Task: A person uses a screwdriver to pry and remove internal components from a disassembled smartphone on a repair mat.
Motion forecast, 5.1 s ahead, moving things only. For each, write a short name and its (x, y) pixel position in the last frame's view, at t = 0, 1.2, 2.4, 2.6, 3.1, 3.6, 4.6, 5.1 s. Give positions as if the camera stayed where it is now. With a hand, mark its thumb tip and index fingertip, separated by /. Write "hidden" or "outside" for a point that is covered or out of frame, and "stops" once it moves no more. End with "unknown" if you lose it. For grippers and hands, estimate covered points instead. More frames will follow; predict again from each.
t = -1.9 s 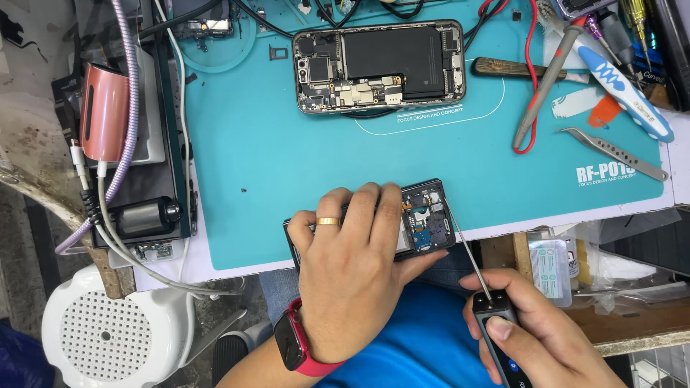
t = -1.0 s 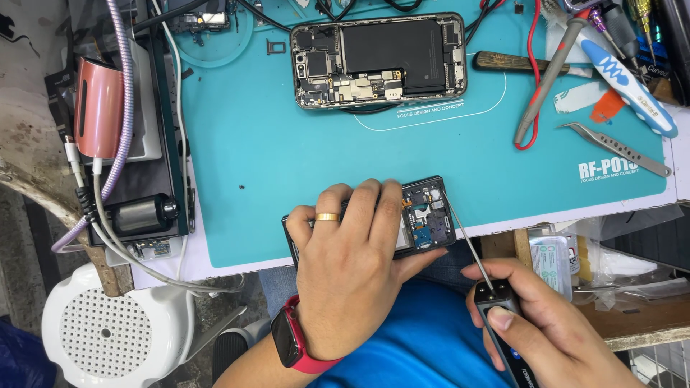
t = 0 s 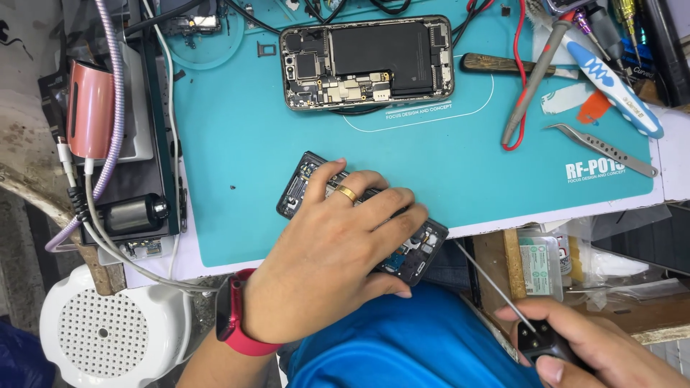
opened black smartphone with white battery: (362, 219) (360, 218) (359, 219) (359, 220) (359, 220) (359, 220) (358, 212) (362, 204)
black electric screwdriver with long shaft: (551, 355) (540, 359) (538, 349) (535, 345) (534, 343) (558, 328) (620, 330) (544, 387)
left hand: (409, 299)/(423, 215) (401, 295)/(420, 217) (402, 300)/(418, 216) (403, 301)/(418, 216) (402, 302)/(418, 214) (403, 301)/(416, 216) (424, 276)/(409, 186) (426, 338)/(412, 352)
right hand: (527, 349)/(499, 310) (520, 348)/(489, 323) (521, 345)/(486, 304) (518, 341)/(486, 298) (514, 334)/(486, 291) (541, 333)/(509, 275) (605, 326)/(563, 272) outside/(492, 370)

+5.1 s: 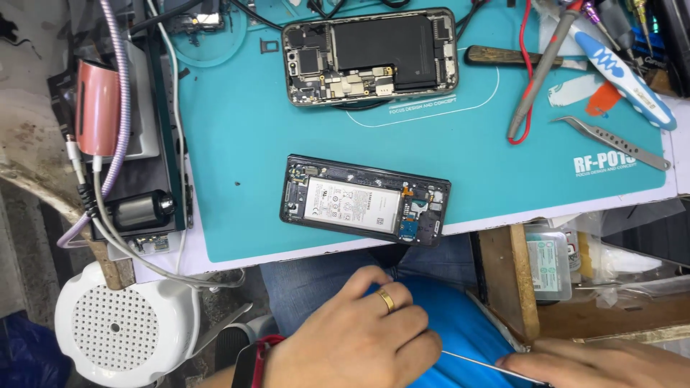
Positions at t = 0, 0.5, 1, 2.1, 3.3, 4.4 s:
black electric screwdriver with long shaft: (550, 384) (451, 381) (562, 339) (516, 323) (567, 266) (563, 239)
left hand: (429, 332)/(415, 346) (411, 378)/(385, 363) (408, 316)/(389, 319) (432, 236)/(396, 159) (425, 239)/(385, 170) (425, 238)/(386, 170)
right hand: outside/(497, 367) outside/(516, 370) (554, 328)/(512, 303) (501, 299)/(470, 284) (547, 270)/(519, 213) (543, 245)/(526, 206)

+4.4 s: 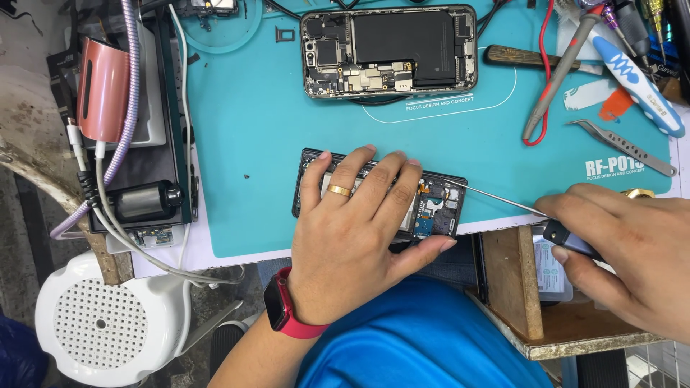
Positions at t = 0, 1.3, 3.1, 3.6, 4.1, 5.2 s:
black electric screwdriver with long shaft: (580, 242) (586, 246) hidden hidden hidden (505, 336)
left hand: (456, 238)/(415, 168) (453, 239)/(414, 167) (393, 385)/(380, 380) (383, 373)/(366, 369) (390, 369)/(370, 351) (410, 222)/(389, 169)

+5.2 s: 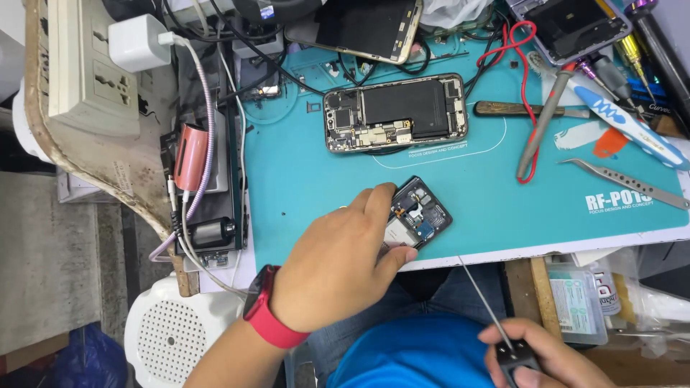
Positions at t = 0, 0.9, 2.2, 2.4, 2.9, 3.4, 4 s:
black electric screwdriver with long shaft: (522, 369) (523, 368) outside (535, 387) stops
left hand: (409, 251)/(391, 207) (361, 215)/(347, 190) (416, 276)/(424, 198) (416, 275)/(423, 200) stops
right hand: (522, 372)/(483, 341) (527, 371)/(488, 338) outside/(502, 367) outside/(495, 361) (535, 386)/(496, 356) outside/(492, 353) (525, 380)/(492, 348)

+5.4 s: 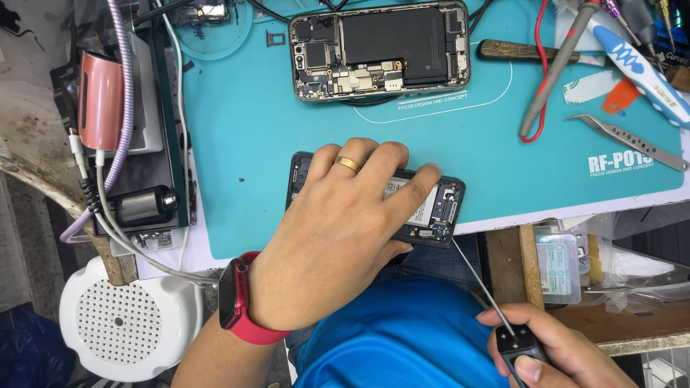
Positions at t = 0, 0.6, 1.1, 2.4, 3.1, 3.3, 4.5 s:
black electric screwdriver with long shaft: (525, 358) (526, 353) (525, 348) (557, 343) stops
left hand: (402, 246)/(430, 170) (398, 246)/(433, 174) (399, 246)/(432, 173) (402, 250)/(428, 168) (428, 202)/(445, 209) (421, 203)/(444, 205) (410, 248)/(432, 176)
right hand: (515, 355)/(479, 320) (513, 346)/(480, 310) (512, 338)/(481, 305) (545, 327)/(507, 295) (541, 318)/(511, 286) (541, 319)/(511, 286) (537, 327)/(504, 300)

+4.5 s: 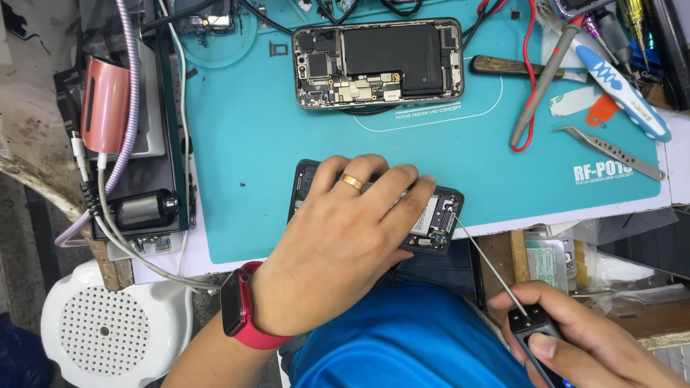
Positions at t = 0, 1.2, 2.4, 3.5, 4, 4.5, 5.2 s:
opened black smartphone with white battery: (375, 207) (379, 204) (377, 196) (377, 191) (377, 191) (377, 191) (365, 206)
black electric screwdriver with long shaft: (541, 343) (540, 337) (552, 308) (554, 372) (566, 354) (579, 336) (520, 320)
left hand: (404, 252)/(426, 183) (404, 239)/(431, 188) (391, 249)/(435, 194) (443, 317)/(438, 309) (436, 359)/(403, 371) (386, 329)/(369, 331) (410, 297)/(377, 210)
right hand: (525, 329)/(493, 303) (523, 324)/(497, 291) (536, 307)/(507, 272) outside/(513, 333) unknown

